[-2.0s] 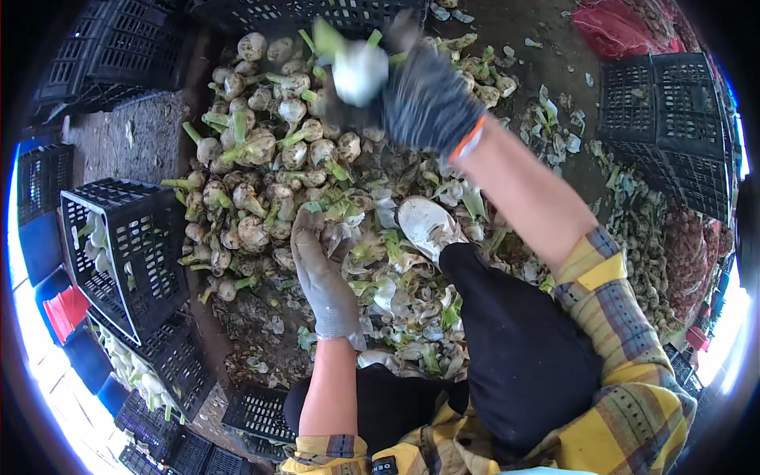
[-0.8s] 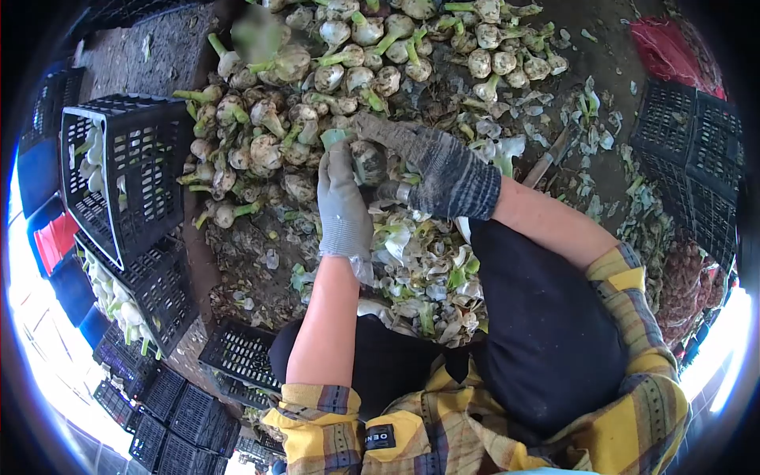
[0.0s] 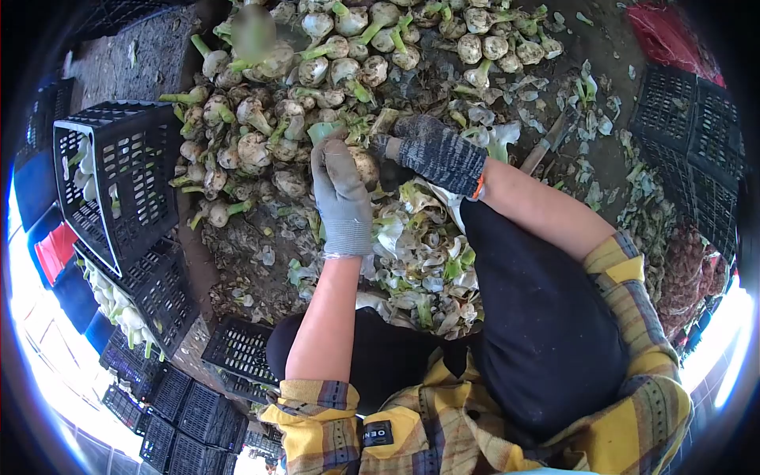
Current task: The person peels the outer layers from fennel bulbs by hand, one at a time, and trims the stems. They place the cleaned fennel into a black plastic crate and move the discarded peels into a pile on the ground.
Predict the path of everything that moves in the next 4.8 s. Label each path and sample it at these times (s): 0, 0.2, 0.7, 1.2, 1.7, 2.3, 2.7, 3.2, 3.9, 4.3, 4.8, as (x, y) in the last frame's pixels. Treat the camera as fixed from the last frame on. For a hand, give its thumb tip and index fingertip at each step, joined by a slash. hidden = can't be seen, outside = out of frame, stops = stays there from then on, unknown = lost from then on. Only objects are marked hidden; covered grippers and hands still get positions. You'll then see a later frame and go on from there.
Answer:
white fennel bulb with green stem: (361, 164) (359, 163) (357, 164) (357, 149) (367, 151) (365, 148) (372, 149) (361, 152) (322, 168) (349, 174) (352, 170)
left hand: (342, 154)/(327, 136) (340, 151)/(321, 133) (315, 145)/(338, 134) (372, 145)/(337, 133) (346, 140)/(361, 141) (357, 145)/(364, 141) (350, 150)/(374, 147) (357, 145)/(341, 141) (285, 149)/(314, 141) (324, 148)/(337, 138) (325, 147)/(336, 137)
right hand: (386, 152)/(379, 151) (388, 154)/(376, 146) (384, 160)/(364, 146) (390, 142)/(392, 144) (391, 138)/(392, 139) (401, 148)/(396, 146) (402, 129)/(388, 134) (396, 142)/(393, 147) (385, 157)/(396, 152) (368, 162)/(364, 164) (378, 163)/(388, 151)

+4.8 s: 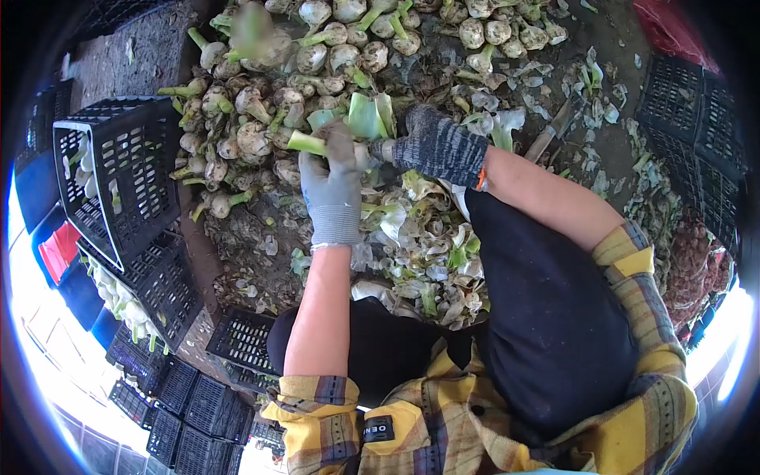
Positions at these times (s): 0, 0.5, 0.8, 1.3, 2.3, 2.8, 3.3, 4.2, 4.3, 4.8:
white fennel bulb with green stem: (351, 156) (351, 160) (347, 156) (336, 162) outside hidden hidden hidden hidden hidden
white fennel bulb with green stem: (471, 33) (471, 33) (471, 33) (471, 33) (475, 24) (476, 20) (473, 38) (354, 150) stops
left hand: (323, 132)/(334, 123) (315, 128)/(342, 119) (319, 131)/(323, 122) (310, 137)/(321, 119) (304, 133)/(319, 109) (337, 130)/(350, 117) (351, 132)/(359, 119) (340, 135)/(325, 122) (347, 133)/(331, 121) (348, 142)/(330, 130)
right hand: (378, 148)/(388, 136) (385, 129)/(369, 140) (387, 123)/(379, 115) (362, 135)/(357, 121) outside (465, 43)/(471, 12) (469, 59)/(465, 48) (372, 130)/(371, 136) (376, 135)/(374, 134) (388, 148)/(382, 143)

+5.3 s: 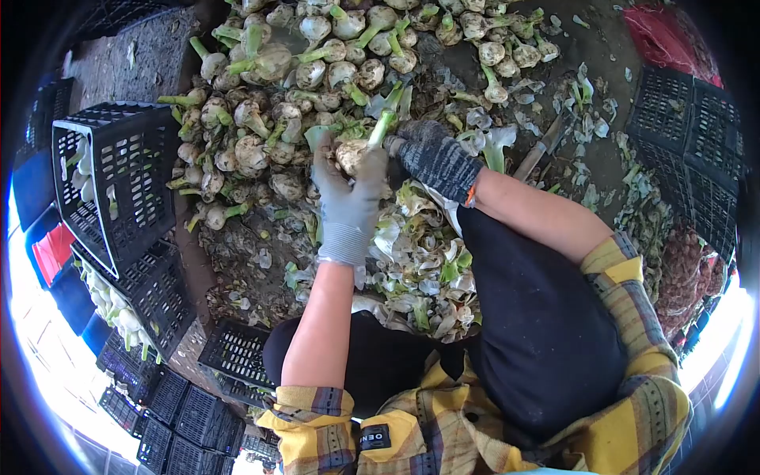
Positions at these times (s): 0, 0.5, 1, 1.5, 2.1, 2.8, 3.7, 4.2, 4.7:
white fennel bulb with green stem: (355, 156) (367, 157) (346, 158) (361, 162) (357, 157) (343, 148) (369, 180) (365, 173) (348, 175)
left hand: (340, 148)/(344, 140) (340, 142)/(356, 141) (324, 144)/(336, 139) (347, 157)/(334, 134) (358, 150)/(336, 136) (318, 147)/(324, 134) (337, 162)/(339, 143) (360, 156)/(349, 143) (322, 152)/(341, 139)
right hand: (391, 155)/(393, 151) (396, 151)/(395, 148) (401, 129)/(396, 138) (381, 153)/(371, 148) (387, 147)/(386, 138) (419, 112)/(404, 113) (389, 155)/(382, 165) (391, 160)/(390, 151) (392, 154)/(384, 145)

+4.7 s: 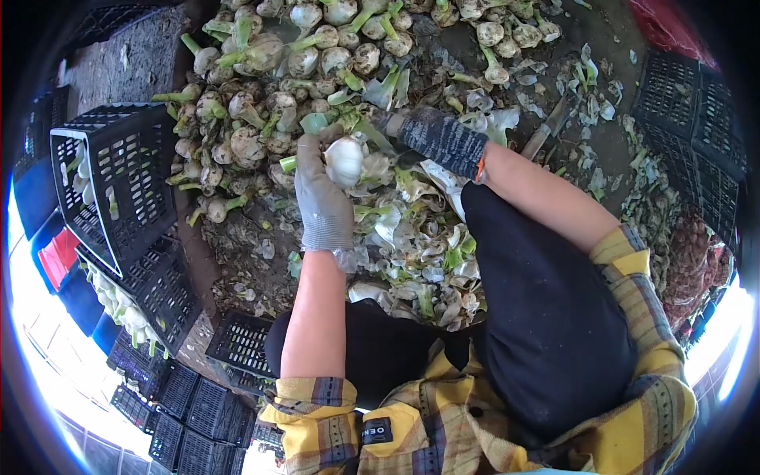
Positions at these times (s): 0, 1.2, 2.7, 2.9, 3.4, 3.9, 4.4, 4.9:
white fennel bulb with green stem: (343, 162) (357, 168) (334, 156) (337, 156) (341, 157) (346, 165) (358, 159) (325, 162)
left hand: (313, 139)/(333, 125) (340, 144)/(345, 133) (291, 144)/(314, 133) (295, 139)/(321, 129) (313, 138)/(333, 126) (316, 136)/(333, 126) (328, 137)/(333, 126) (283, 151)/(318, 134)
right hand: (388, 139)/(380, 130) (376, 150)/(373, 137) (367, 157)/(369, 158) (371, 150)/(371, 147) (370, 150)/(360, 141) (382, 124)/(379, 141) (379, 152)/(377, 148) (384, 149)/(376, 128)

